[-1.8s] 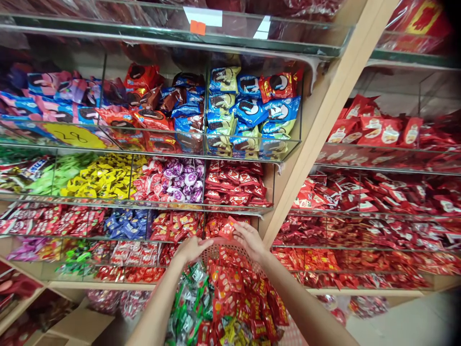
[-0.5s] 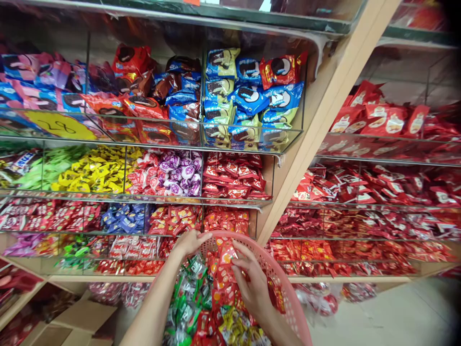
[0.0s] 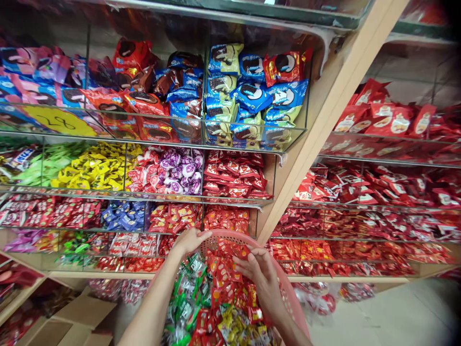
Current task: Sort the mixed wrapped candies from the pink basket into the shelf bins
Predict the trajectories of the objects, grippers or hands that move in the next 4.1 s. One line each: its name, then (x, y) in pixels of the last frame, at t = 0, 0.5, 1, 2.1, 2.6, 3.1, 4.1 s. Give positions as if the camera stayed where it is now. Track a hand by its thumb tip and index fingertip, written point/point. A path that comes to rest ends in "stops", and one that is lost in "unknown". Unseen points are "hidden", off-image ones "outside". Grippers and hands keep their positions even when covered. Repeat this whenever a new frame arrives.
red candy packet with orange dots: hidden hidden hidden hidden (211, 220) (223, 219) (234, 236)
right hand: (251, 257)/(251, 255) (225, 258)/(214, 250) (207, 252)/(202, 250) (215, 218)/(219, 215) (212, 221)/(213, 218) (222, 219)/(223, 217) (236, 236)/(239, 233)

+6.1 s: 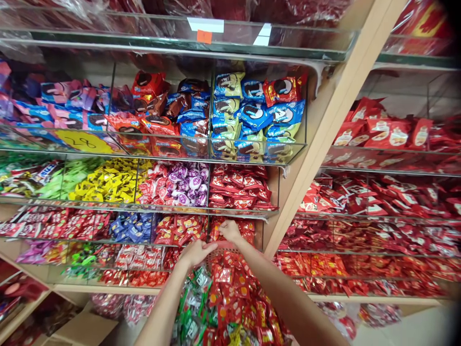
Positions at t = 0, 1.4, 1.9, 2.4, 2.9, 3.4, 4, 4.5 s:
red candy packet with orange dots: (218, 231) (235, 254) (231, 260) hidden hidden hidden hidden hidden
right hand: (219, 228)/(219, 231) (239, 257)/(241, 260) (234, 261)/(237, 265) (232, 259)/(239, 269) (255, 237)/(255, 247) (236, 231)/(230, 224) (238, 237)/(234, 224) (234, 240)/(239, 234)

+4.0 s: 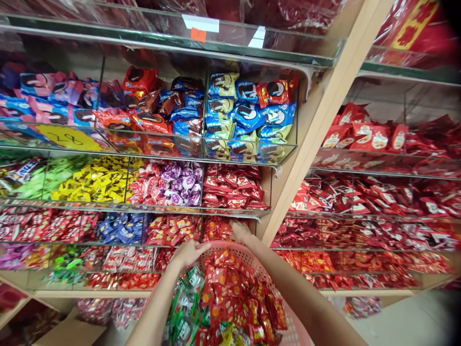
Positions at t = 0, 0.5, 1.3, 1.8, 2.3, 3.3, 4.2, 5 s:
red candy packet with orange dots: hidden (237, 234) (235, 251) (233, 261) (246, 256) hidden hidden hidden
right hand: (231, 237)/(228, 224) (227, 240)/(232, 234) (228, 260)/(226, 260) (241, 253)/(237, 267) (245, 256)/(248, 258) (254, 257)/(256, 255) (248, 255)/(248, 255) (245, 257)/(244, 254)

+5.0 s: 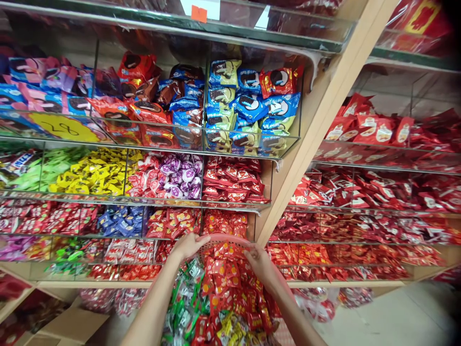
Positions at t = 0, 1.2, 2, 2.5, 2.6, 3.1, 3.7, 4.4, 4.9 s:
pink plastic basket: (228, 296) (225, 287) (227, 292) (228, 294) stops
red candy packet with orange dots: hidden (214, 224) (228, 234) (225, 248) (224, 250) hidden hidden hidden hidden
red candy packet with orange dots: hidden hidden hidden hidden hidden (242, 249) (250, 258) (249, 251) (249, 247)
right hand: (244, 249)/(243, 247) (217, 228)/(222, 233) (232, 230)/(224, 235) (234, 256)/(230, 244) (232, 264)/(234, 242) (248, 255)/(251, 238) (259, 260)/(250, 251) unknown

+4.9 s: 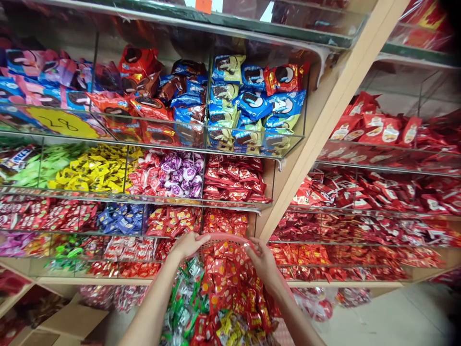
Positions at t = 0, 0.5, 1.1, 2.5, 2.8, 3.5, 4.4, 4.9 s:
red candy packet with orange dots: hidden hidden hidden hidden hidden (235, 227) (238, 243) hidden
right hand: (246, 246)/(248, 240) (242, 254)/(244, 253) (241, 253)/(241, 251) (231, 224)/(234, 221) (233, 224)/(236, 222) (232, 230)/(237, 233) (245, 242)/(240, 241) (228, 265)/(219, 258)

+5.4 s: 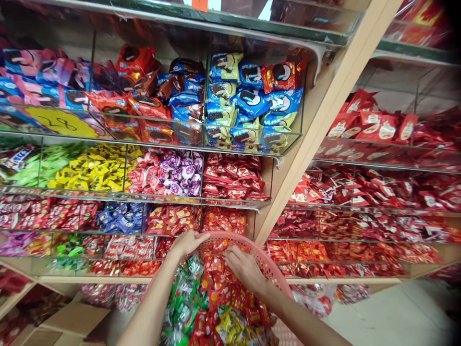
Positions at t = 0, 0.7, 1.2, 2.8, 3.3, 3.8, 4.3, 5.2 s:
pink plastic basket: (228, 294) (227, 294) (228, 294) (225, 286) (226, 288) (227, 289) (228, 283) (226, 285)
red candy packet with orange dots: hidden hidden hidden hidden (233, 221) (240, 239) hidden hidden

